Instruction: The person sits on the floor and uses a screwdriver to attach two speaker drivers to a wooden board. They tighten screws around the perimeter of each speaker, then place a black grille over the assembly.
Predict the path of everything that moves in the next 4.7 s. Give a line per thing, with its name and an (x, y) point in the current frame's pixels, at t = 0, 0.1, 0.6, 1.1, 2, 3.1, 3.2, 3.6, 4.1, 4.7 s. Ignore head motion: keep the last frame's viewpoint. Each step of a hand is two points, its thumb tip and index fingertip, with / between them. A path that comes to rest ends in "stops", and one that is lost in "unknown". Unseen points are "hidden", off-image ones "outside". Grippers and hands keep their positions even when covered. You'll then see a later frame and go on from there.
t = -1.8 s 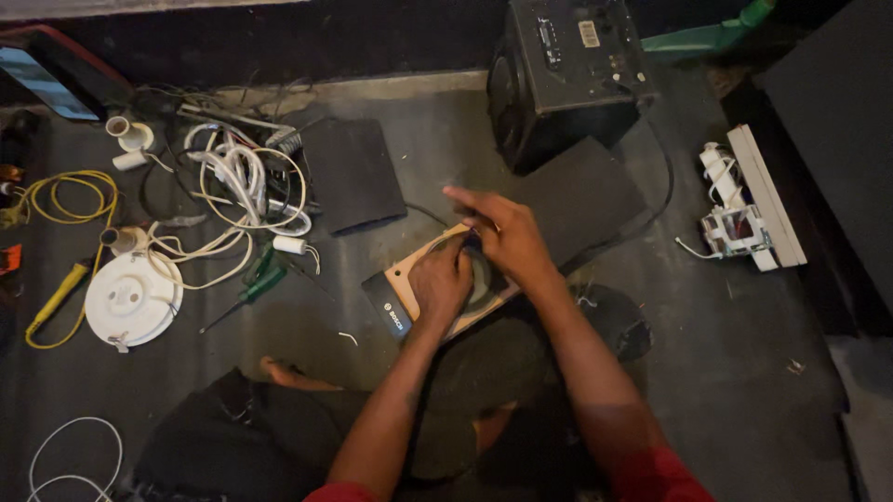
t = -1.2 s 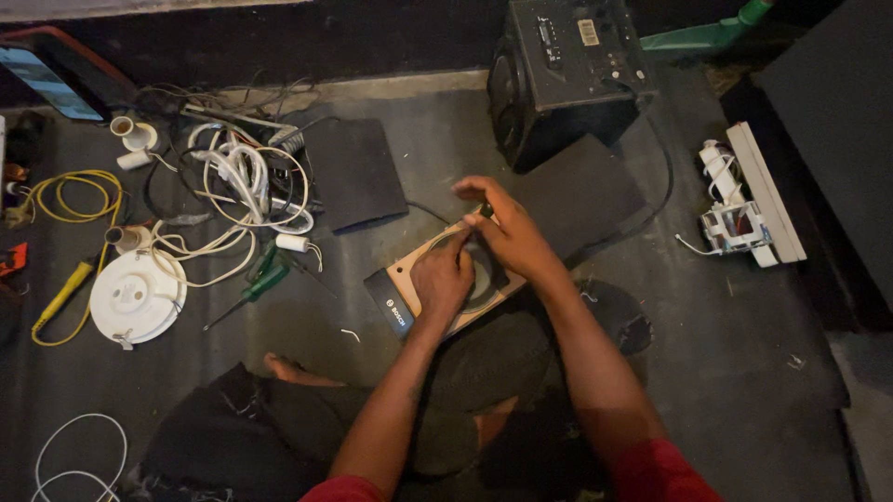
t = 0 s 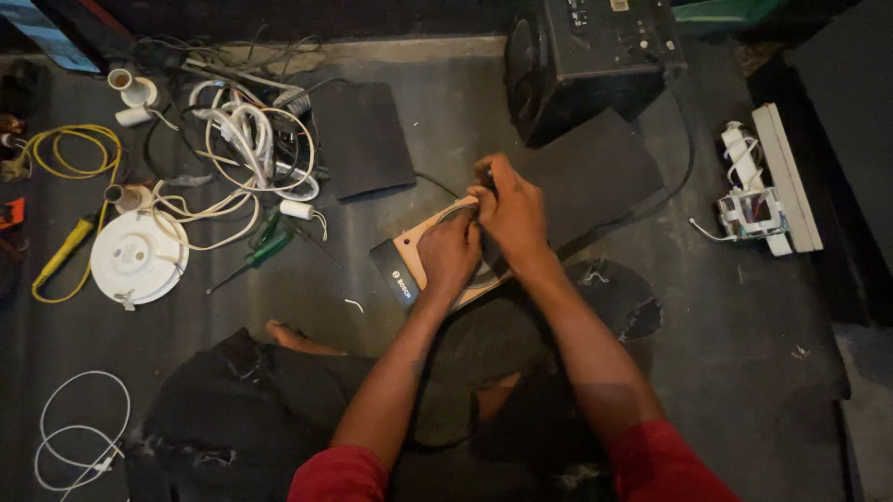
green-handled screwdriver: (484, 179) (491, 179) (453, 215) (455, 217) (442, 223) (438, 221) (437, 222) (429, 224) (451, 195) (449, 181)
left hand: (474, 223)/(474, 208) (471, 220)/(471, 205) (402, 195)/(430, 189) (415, 202)/(431, 194) (407, 210)/(413, 202) (409, 210)/(415, 201) (409, 210)/(415, 202) (409, 209)/(414, 201) (402, 207)/(407, 201) (417, 222)/(416, 222)
right hand: (474, 185)/(485, 166) (482, 178)/(490, 159) (442, 229)/(436, 205) (452, 225)/(443, 205) (442, 231)/(436, 218) (441, 227)/(435, 216) (440, 230)/(438, 216) (437, 235)/(439, 212) (439, 207)/(445, 190) (445, 181)/(445, 166)

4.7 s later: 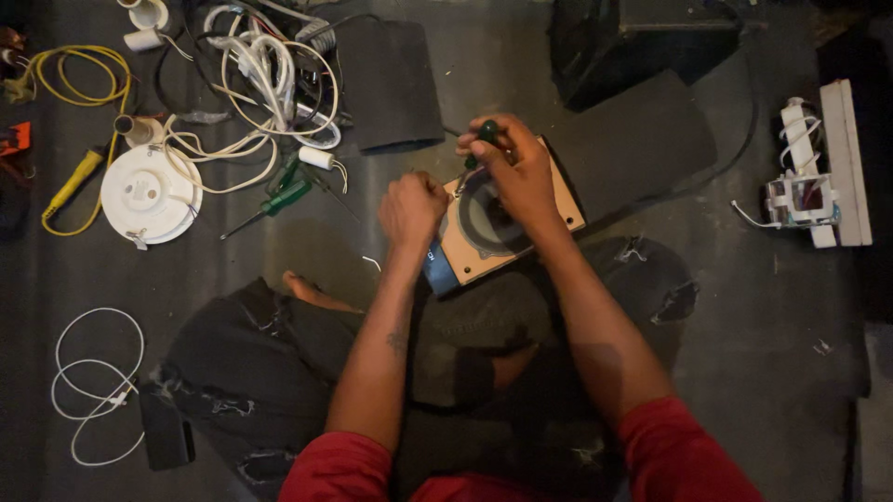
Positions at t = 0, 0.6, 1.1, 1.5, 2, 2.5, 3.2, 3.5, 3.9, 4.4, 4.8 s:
green-handled screwdriver: (479, 145) (473, 149) (465, 170) (460, 176) (459, 174) (451, 170) (447, 181) (447, 178) (458, 165) (460, 164) (464, 159)
right hand: (475, 145)/(476, 127) (467, 153)/(466, 130) (449, 176)/(432, 138) (442, 183)/(425, 152) (440, 184)/(424, 141) (433, 179)/(412, 134) (437, 197)/(402, 167) (429, 187)/(417, 156) (442, 174)/(430, 113) (454, 173)/(440, 110) (443, 173)/(453, 89)

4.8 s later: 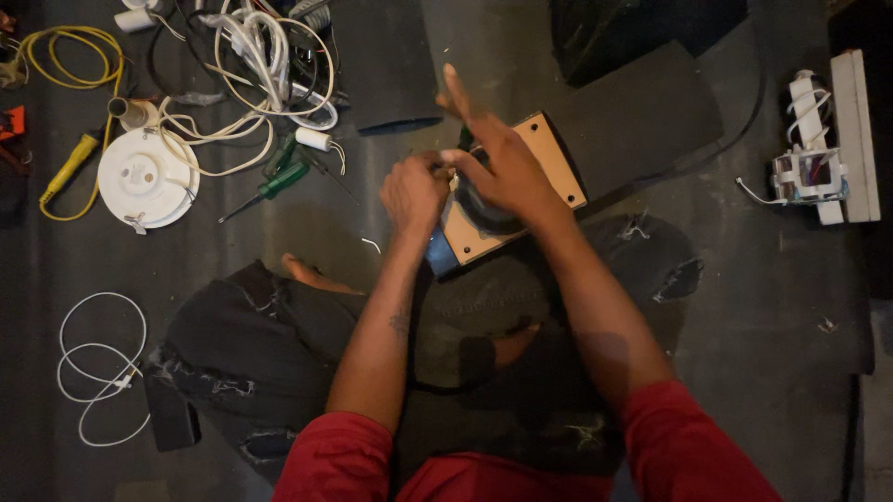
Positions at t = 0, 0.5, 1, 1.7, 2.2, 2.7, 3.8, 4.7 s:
green-handled screwdriver: (463, 142) (455, 140) (455, 148) (467, 143) (449, 149) stops
right hand: (443, 157)/(452, 68) (445, 147)/(440, 89) (460, 148)/(441, 115) (456, 154)/(446, 95) (440, 163)/(431, 112) (439, 162)/(441, 137) (447, 159)/(442, 130) (448, 160)/(452, 144)

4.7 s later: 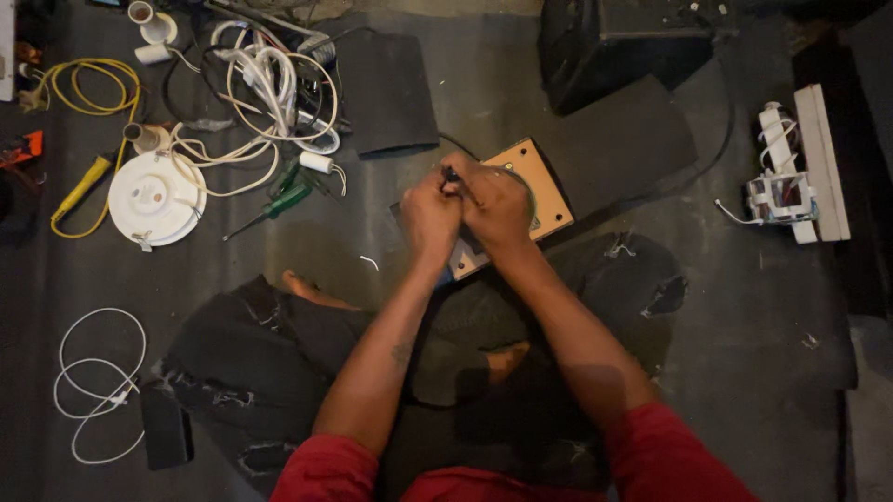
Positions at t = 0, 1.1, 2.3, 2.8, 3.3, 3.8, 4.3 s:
long black speaker cabinet with wooden panel: (550, 181) (550, 181) (550, 181) (554, 180) (554, 171) (564, 150) (554, 149)
green-handled screwdriver: (451, 177) (471, 189) (466, 196) (449, 226) (444, 220) (452, 161) (494, 156)
left hand: (454, 177)/(451, 170) (405, 154)/(438, 141) (433, 182)/(438, 173) (429, 225)/(411, 230) (434, 228)/(413, 225) (427, 166)/(405, 163) (451, 172)/(440, 166)
right hand: (451, 182)/(455, 167) (455, 194)/(455, 170) (459, 206)/(460, 187) (442, 239)/(443, 224) (440, 227)/(444, 221) (434, 166)/(438, 166) (483, 166)/(482, 154)

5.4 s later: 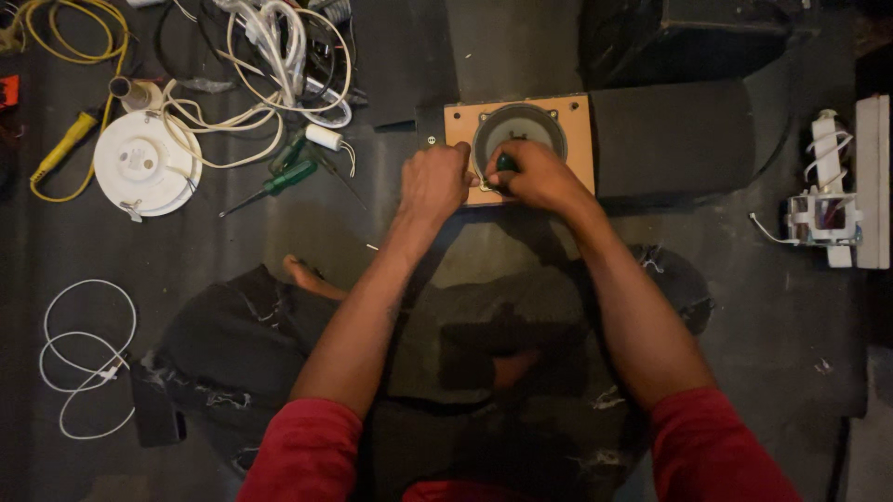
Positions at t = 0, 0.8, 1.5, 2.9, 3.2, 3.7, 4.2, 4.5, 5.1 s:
green-handled screwdriver: (504, 165) (496, 171) (496, 167) (519, 147) (513, 150) (515, 146) (515, 144) (506, 147) (504, 162)
left hand: (478, 178)/(459, 163) (480, 176)/(458, 164) (477, 178)/(463, 164) (483, 181)/(488, 171) (484, 181)/(487, 173) (481, 180)/(486, 172) (477, 182)/(483, 171) (480, 176)/(476, 171) (474, 175)/(467, 162)
right hand: (491, 178)/(490, 179) (485, 187)/(493, 178) (485, 189)/(502, 172) (530, 122)/(507, 106) (522, 131)/(501, 119) (518, 137)/(501, 123) (511, 142)/(495, 122) (490, 157)/(474, 120) (510, 143)/(499, 148)

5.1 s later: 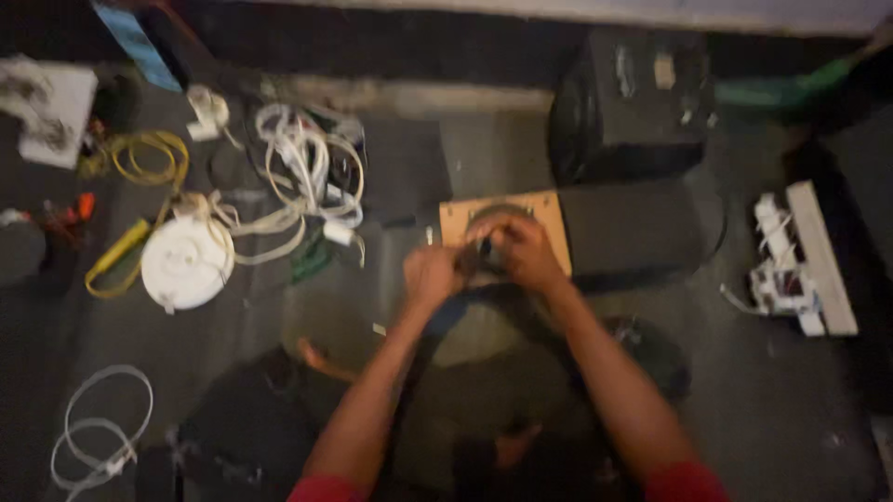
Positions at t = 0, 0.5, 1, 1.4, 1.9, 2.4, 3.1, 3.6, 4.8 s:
green-handled screwdriver: (486, 247) (480, 256) (475, 250) (480, 246) (473, 247) (472, 247) (476, 247) (478, 243) (463, 256)
right hand: (488, 232)/(481, 237) (478, 259)/(465, 241) (468, 257)/(458, 227) (472, 258)/(462, 221) (471, 262)/(459, 222) (478, 258)/(465, 221) (490, 248)/(470, 223) (476, 251)/(469, 226) (474, 264)/(449, 241)

